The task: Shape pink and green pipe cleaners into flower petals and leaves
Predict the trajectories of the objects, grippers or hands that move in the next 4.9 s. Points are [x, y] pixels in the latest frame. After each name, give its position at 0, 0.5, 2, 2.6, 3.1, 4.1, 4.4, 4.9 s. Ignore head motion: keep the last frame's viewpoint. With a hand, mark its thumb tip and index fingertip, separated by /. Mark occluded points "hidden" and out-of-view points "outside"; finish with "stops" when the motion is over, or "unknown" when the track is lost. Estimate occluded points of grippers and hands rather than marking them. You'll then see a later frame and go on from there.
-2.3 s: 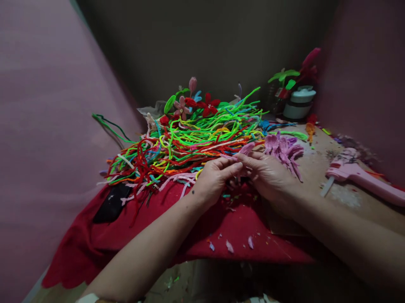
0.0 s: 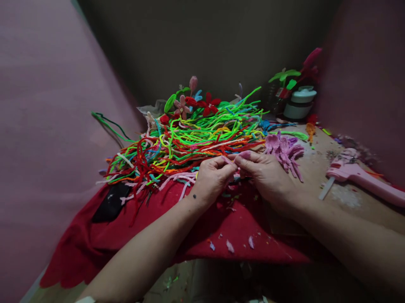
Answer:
left hand: [238, 166]/[236, 175] [236, 169]/[232, 177] [237, 164]/[233, 174] [237, 163]/[231, 164] [236, 166]/[234, 168] [235, 172]/[233, 175] [224, 156]/[223, 150] [235, 160]/[248, 189]
right hand: [236, 159]/[232, 164] [240, 154]/[240, 166] [236, 158]/[235, 163] [233, 162]/[235, 162] [233, 166]/[236, 173] [236, 166]/[240, 171] [240, 160]/[246, 165] [236, 167]/[236, 171]

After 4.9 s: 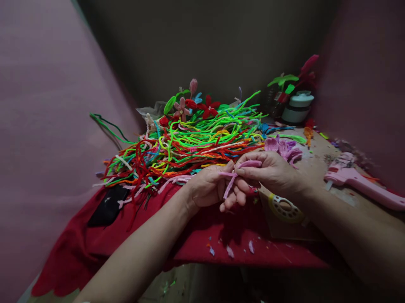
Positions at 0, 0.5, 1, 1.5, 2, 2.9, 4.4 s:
pink pipe cleaner petal: [244, 167] [248, 161] [240, 165] [266, 151] hidden hidden hidden
left hand: [236, 164]/[248, 193] [240, 173]/[239, 183] [236, 168]/[231, 176] [261, 162]/[254, 171] [249, 157]/[252, 163] [208, 185]/[213, 183] [202, 184]/[200, 185]
right hand: [237, 171]/[237, 175] [234, 167]/[236, 171] [237, 163]/[234, 166] [325, 99]/[309, 110] [260, 148]/[251, 150] [243, 166]/[236, 168] [242, 163]/[237, 166]

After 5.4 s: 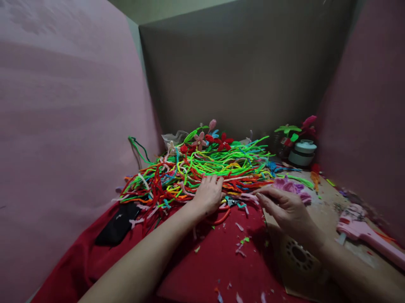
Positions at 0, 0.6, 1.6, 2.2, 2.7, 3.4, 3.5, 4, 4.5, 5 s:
pair of green pipe cleaners: hidden hidden hidden [250, 103] [227, 182] [226, 175] [227, 175] [228, 176] [235, 184] [228, 187]
left hand: [224, 192]/[224, 179] [224, 198]/[220, 180] [228, 202]/[222, 181] [222, 194]/[221, 180] [222, 172]/[227, 173] [221, 177]/[219, 178] [221, 177]/[219, 178] [220, 182]/[218, 185] [230, 189]/[229, 187] [232, 189]/[231, 191]
right hand: [257, 196]/[252, 196] [220, 173]/[220, 176] [211, 158]/[211, 158] [250, 108]/[251, 114] [226, 184]/[225, 182] [239, 181]/[237, 177] [239, 181]/[237, 178] [241, 186]/[244, 181] [249, 182]/[249, 176] [232, 188]/[236, 186]

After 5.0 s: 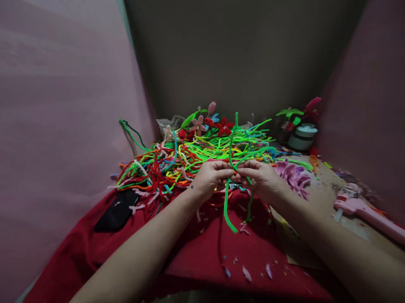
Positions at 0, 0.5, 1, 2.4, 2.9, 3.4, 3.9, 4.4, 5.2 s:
pair of green pipe cleaners: [232, 170] [233, 170] [232, 167] [235, 169] [235, 172] [229, 170] [217, 176] [229, 176] [223, 172]
left hand: [237, 171]/[235, 174] [240, 168]/[233, 177] [234, 168]/[225, 174] [244, 170]/[242, 168] [237, 170]/[235, 167] [229, 159]/[227, 163] [209, 148]/[208, 152] [231, 161]/[225, 167] [212, 145]/[209, 148]
right hand: [237, 170]/[240, 169] [236, 171]/[239, 168] [237, 171]/[236, 173] [237, 175]/[241, 167] [239, 172]/[238, 168] [231, 177]/[226, 182] [220, 189]/[216, 200] [229, 179]/[226, 178] [231, 179]/[226, 187]

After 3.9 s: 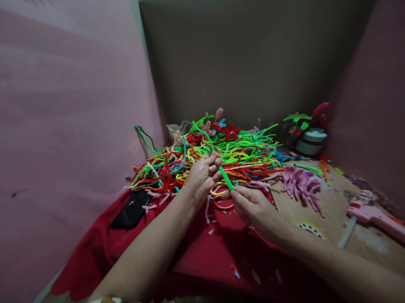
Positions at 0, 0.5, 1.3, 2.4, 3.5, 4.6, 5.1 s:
pair of green pipe cleaners: [226, 178] [238, 178] [232, 174] [232, 175] [234, 177] [242, 172] [244, 173]
left hand: [218, 152]/[217, 155] [240, 165]/[234, 170] [222, 149]/[219, 152] [227, 154]/[229, 159] [229, 159]/[235, 162] [241, 167]/[232, 173] [247, 176]/[251, 172]
right hand: [229, 190]/[226, 201] [238, 181]/[235, 181] [240, 181]/[235, 189] [236, 187]/[234, 194] [243, 179]/[232, 181] [246, 176]/[250, 183] [250, 179]/[250, 182]

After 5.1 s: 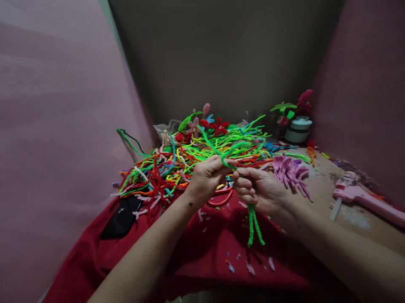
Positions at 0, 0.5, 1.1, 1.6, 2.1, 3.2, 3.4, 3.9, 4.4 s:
pair of green pipe cleaners: [232, 167] [233, 174] [225, 178] [233, 171] [231, 172] [225, 174] [224, 175] [231, 182] [238, 188]
left hand: [234, 170]/[238, 166] [229, 180]/[234, 183] [232, 179]/[224, 185] [232, 174]/[235, 173] [235, 176]/[224, 183] [226, 172]/[219, 180] [226, 176]/[219, 182] [230, 186]/[226, 190] [232, 177]/[229, 180]
right hand: [238, 173]/[238, 176] [237, 181]/[238, 184] [237, 186]/[239, 195] [239, 174]/[244, 182] [235, 183]/[240, 195] [235, 181]/[233, 191] [237, 184]/[233, 190] [227, 175]/[223, 177] [232, 180]/[233, 189]

